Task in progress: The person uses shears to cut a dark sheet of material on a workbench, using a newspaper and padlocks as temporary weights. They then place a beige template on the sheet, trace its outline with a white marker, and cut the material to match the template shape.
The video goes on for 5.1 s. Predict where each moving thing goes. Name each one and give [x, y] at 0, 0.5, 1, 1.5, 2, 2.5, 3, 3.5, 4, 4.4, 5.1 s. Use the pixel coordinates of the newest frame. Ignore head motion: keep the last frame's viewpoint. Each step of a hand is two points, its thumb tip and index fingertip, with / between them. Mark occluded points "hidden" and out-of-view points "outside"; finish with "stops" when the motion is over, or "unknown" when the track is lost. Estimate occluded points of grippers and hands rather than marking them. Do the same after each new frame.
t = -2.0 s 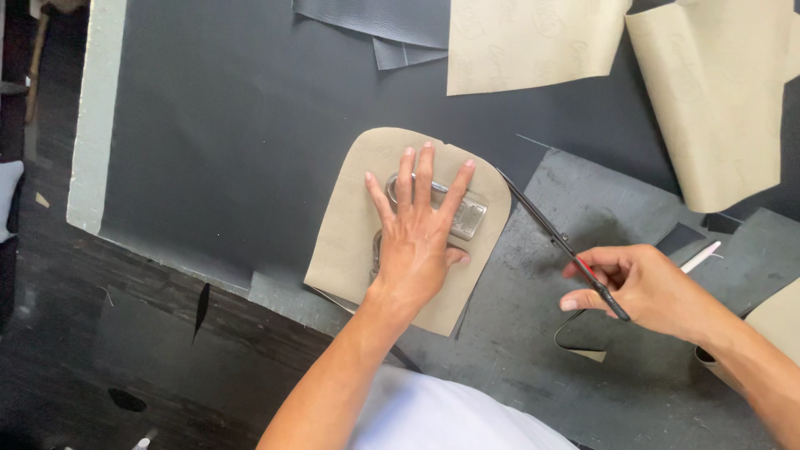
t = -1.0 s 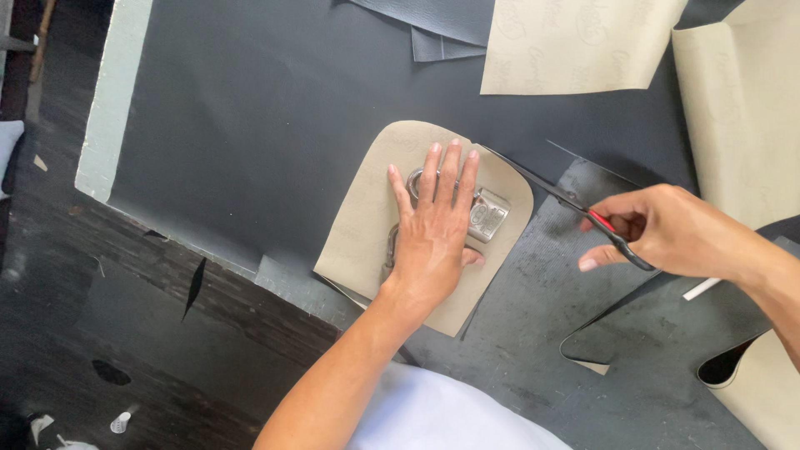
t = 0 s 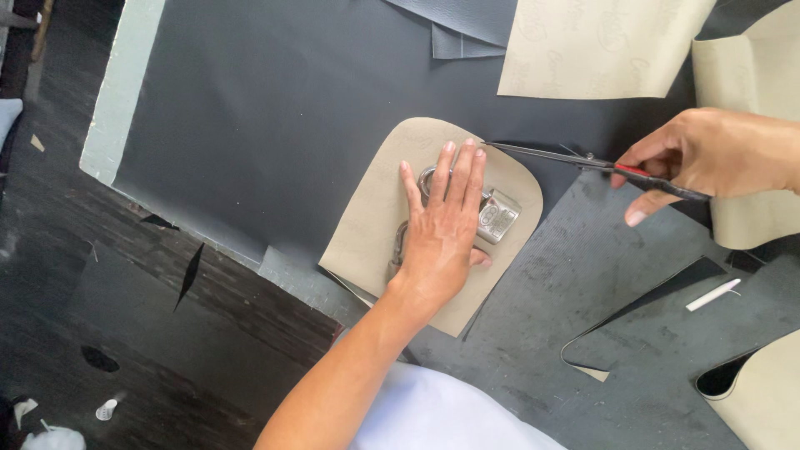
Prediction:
red and black shears: [598, 165] [553, 225] [542, 234] [570, 185] [552, 170] [548, 139] [542, 110] [638, 224] [388, 390] [317, 358] [300, 345]
large dark sheet of material: [298, 122] [298, 122] [298, 122] [298, 122] [298, 122] [298, 122] [298, 122] [298, 122] [298, 122] [272, 119] [263, 100]
left hand: [486, 266]/[479, 151] [483, 260]/[471, 147] [483, 263]/[471, 149] [491, 264]/[457, 149] [494, 264]/[457, 148] [496, 264]/[457, 147] [494, 266]/[455, 149] [406, 223]/[401, 184] [334, 288]/[346, 273] [330, 284]/[339, 279] [327, 275]/[336, 271]
right hand: [626, 224]/[622, 190] [556, 271]/[561, 266] [543, 276]/[542, 274] [575, 246]/[586, 215] [558, 227]/[569, 195] [578, 199]/[575, 160] [588, 161]/[579, 129] [621, 295]/[620, 250] outside/[380, 415] [274, 393]/[296, 373] [248, 370]/[277, 361]

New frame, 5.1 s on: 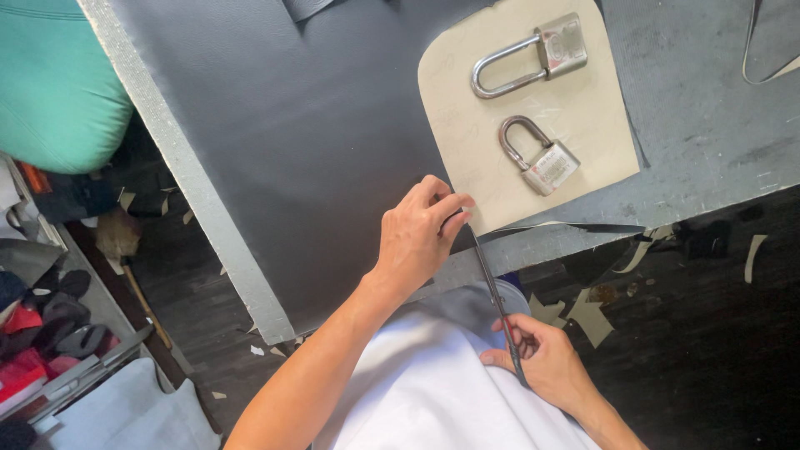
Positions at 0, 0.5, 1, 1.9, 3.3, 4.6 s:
red and black shears: [499, 310] [496, 304] [504, 308] [495, 307] [486, 234] [474, 188]
large dark sheet of material: [312, 138] [317, 130] [313, 127] [310, 130] [313, 124] [320, 108]
left hand: [467, 215]/[470, 204] [459, 214]/[463, 192] [448, 230]/[471, 207] [436, 230]/[470, 209] [462, 252]/[450, 238] [391, 233]/[382, 202]
right hand: [484, 361]/[496, 340] [479, 349]/[488, 331] [502, 361]/[499, 341] [480, 352]/[489, 336] [473, 284]/[480, 269] [450, 232]/[462, 225]

